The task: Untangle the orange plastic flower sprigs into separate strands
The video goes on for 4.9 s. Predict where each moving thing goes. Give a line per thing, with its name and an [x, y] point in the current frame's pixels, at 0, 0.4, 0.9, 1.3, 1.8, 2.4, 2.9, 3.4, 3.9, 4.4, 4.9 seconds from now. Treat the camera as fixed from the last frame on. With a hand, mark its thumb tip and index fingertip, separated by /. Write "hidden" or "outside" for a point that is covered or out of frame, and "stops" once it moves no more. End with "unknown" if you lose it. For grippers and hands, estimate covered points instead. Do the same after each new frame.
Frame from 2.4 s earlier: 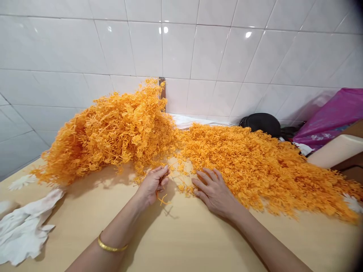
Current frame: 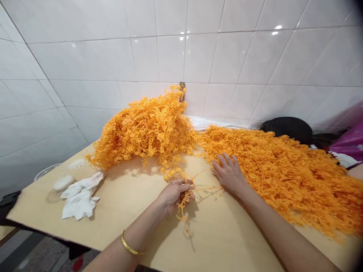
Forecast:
sparse orange plastic stem: [186, 198] [178, 205] [186, 218] [196, 219] [199, 220] [204, 205] [206, 212] [204, 226] [197, 231] [192, 239] [189, 238]
left hand: [190, 185]/[191, 183] [177, 192]/[179, 191] [189, 204]/[189, 208] [200, 199]/[201, 198] [201, 201]/[197, 196] [202, 184]/[200, 189] [204, 196]/[202, 202] [194, 206]/[191, 214] [188, 217]/[193, 226] [186, 212]/[187, 222] [203, 211]/[194, 208]
right hand: [214, 171]/[213, 164] [215, 173]/[213, 172] [185, 194]/[190, 196] [199, 195]/[198, 190] [202, 193]/[202, 192] [202, 188]/[205, 187] [203, 189]/[202, 190] [241, 170]/[237, 169] [209, 170]/[204, 172] [225, 190]/[221, 188] [213, 185]/[212, 191]

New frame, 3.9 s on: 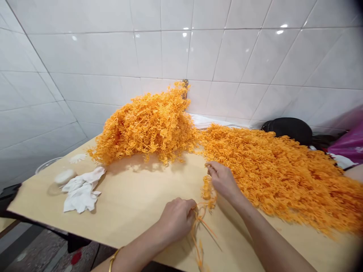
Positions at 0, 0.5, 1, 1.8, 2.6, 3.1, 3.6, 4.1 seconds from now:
sparse orange plastic stem: [199, 225] [194, 232] [191, 232] [191, 193] [188, 201] [188, 201] [192, 204] [193, 204]
left hand: [190, 212]/[194, 220] [188, 207]/[188, 216] [204, 206]/[195, 203] [204, 170]/[201, 173] [200, 167]/[199, 169] [196, 165]/[196, 166] [196, 165]/[198, 167] [197, 163]/[198, 169]
right hand: [211, 167]/[205, 169] [226, 186]/[222, 185] [214, 181]/[214, 187] [207, 166]/[206, 166] [203, 172]/[202, 172] [199, 171]/[198, 175] [213, 163]/[214, 171] [203, 169]/[200, 167]

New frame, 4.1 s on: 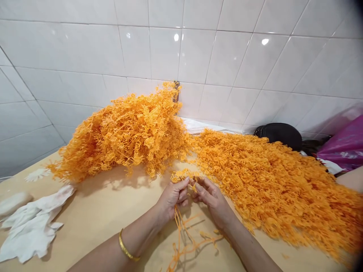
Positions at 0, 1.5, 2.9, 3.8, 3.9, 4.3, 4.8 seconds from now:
sparse orange plastic stem: [185, 234] [189, 247] [191, 254] [189, 258] [189, 258] [187, 253] [186, 254]
left hand: [189, 177]/[191, 184] [198, 188]/[196, 192] [207, 195]/[202, 199] [206, 203]/[204, 209] [207, 203]/[205, 209] [207, 199]/[201, 205] [206, 209]/[203, 213]
right hand: [196, 186]/[192, 182] [203, 179]/[204, 187] [218, 171]/[223, 183] [228, 168]/[229, 176] [217, 172]/[215, 177] [202, 180]/[203, 190] [207, 177]/[206, 180]

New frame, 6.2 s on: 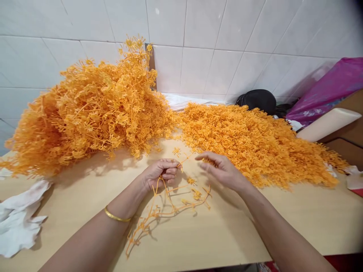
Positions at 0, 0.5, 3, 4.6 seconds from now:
left hand: [179, 166]/[180, 169] [175, 159]/[178, 160] [63, 82]/[72, 75] [90, 79]/[88, 76]
right hand: [200, 166]/[196, 162] [202, 156]/[199, 148] [152, 138]/[163, 150] [131, 121]/[125, 112]

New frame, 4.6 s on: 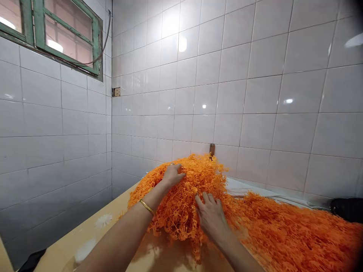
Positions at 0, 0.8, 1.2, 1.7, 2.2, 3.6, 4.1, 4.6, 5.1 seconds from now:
orange plastic flower sprig: hidden hidden hidden hidden [259, 224] outside outside outside outside
left hand: [183, 169]/[180, 166] [173, 186]/[178, 190] [195, 184]/[200, 176] [189, 186]/[190, 169] [188, 182]/[191, 168] [207, 229]/[204, 213] outside [239, 258]/[230, 238] outside
right hand: [200, 206]/[196, 195] [209, 198]/[207, 195] [209, 163]/[207, 150] [234, 200]/[233, 205] [281, 225]/[280, 230] outside outside outside outside

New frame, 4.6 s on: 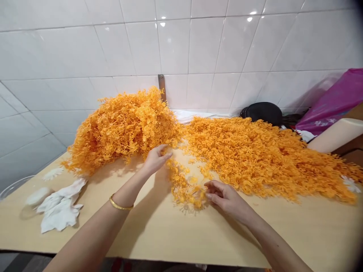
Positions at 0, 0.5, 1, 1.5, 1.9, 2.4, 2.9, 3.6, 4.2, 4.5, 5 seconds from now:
orange plastic flower sprig: [186, 187] [199, 191] [194, 195] [188, 192] [190, 191] [183, 191] [187, 188] [181, 186] [179, 179] [178, 175] [171, 168]
left hand: [172, 154]/[169, 147] [177, 182]/[185, 169] [169, 184]/[176, 189] [158, 178]/[169, 174] [164, 184]/[168, 179] [144, 181]/[144, 188] [173, 199]/[176, 204] [192, 209]/[193, 218] [205, 179]/[205, 182] [200, 172]/[202, 176] [186, 163]/[193, 168]
right hand: [208, 193]/[207, 193] [228, 192]/[214, 177] [220, 210]/[218, 211] [219, 218]/[215, 218] [223, 208]/[221, 197] [213, 207]/[214, 194] [227, 199]/[222, 195] [218, 198]/[213, 195] [218, 179]/[213, 177] [197, 171]/[197, 177] [211, 147]/[211, 147]

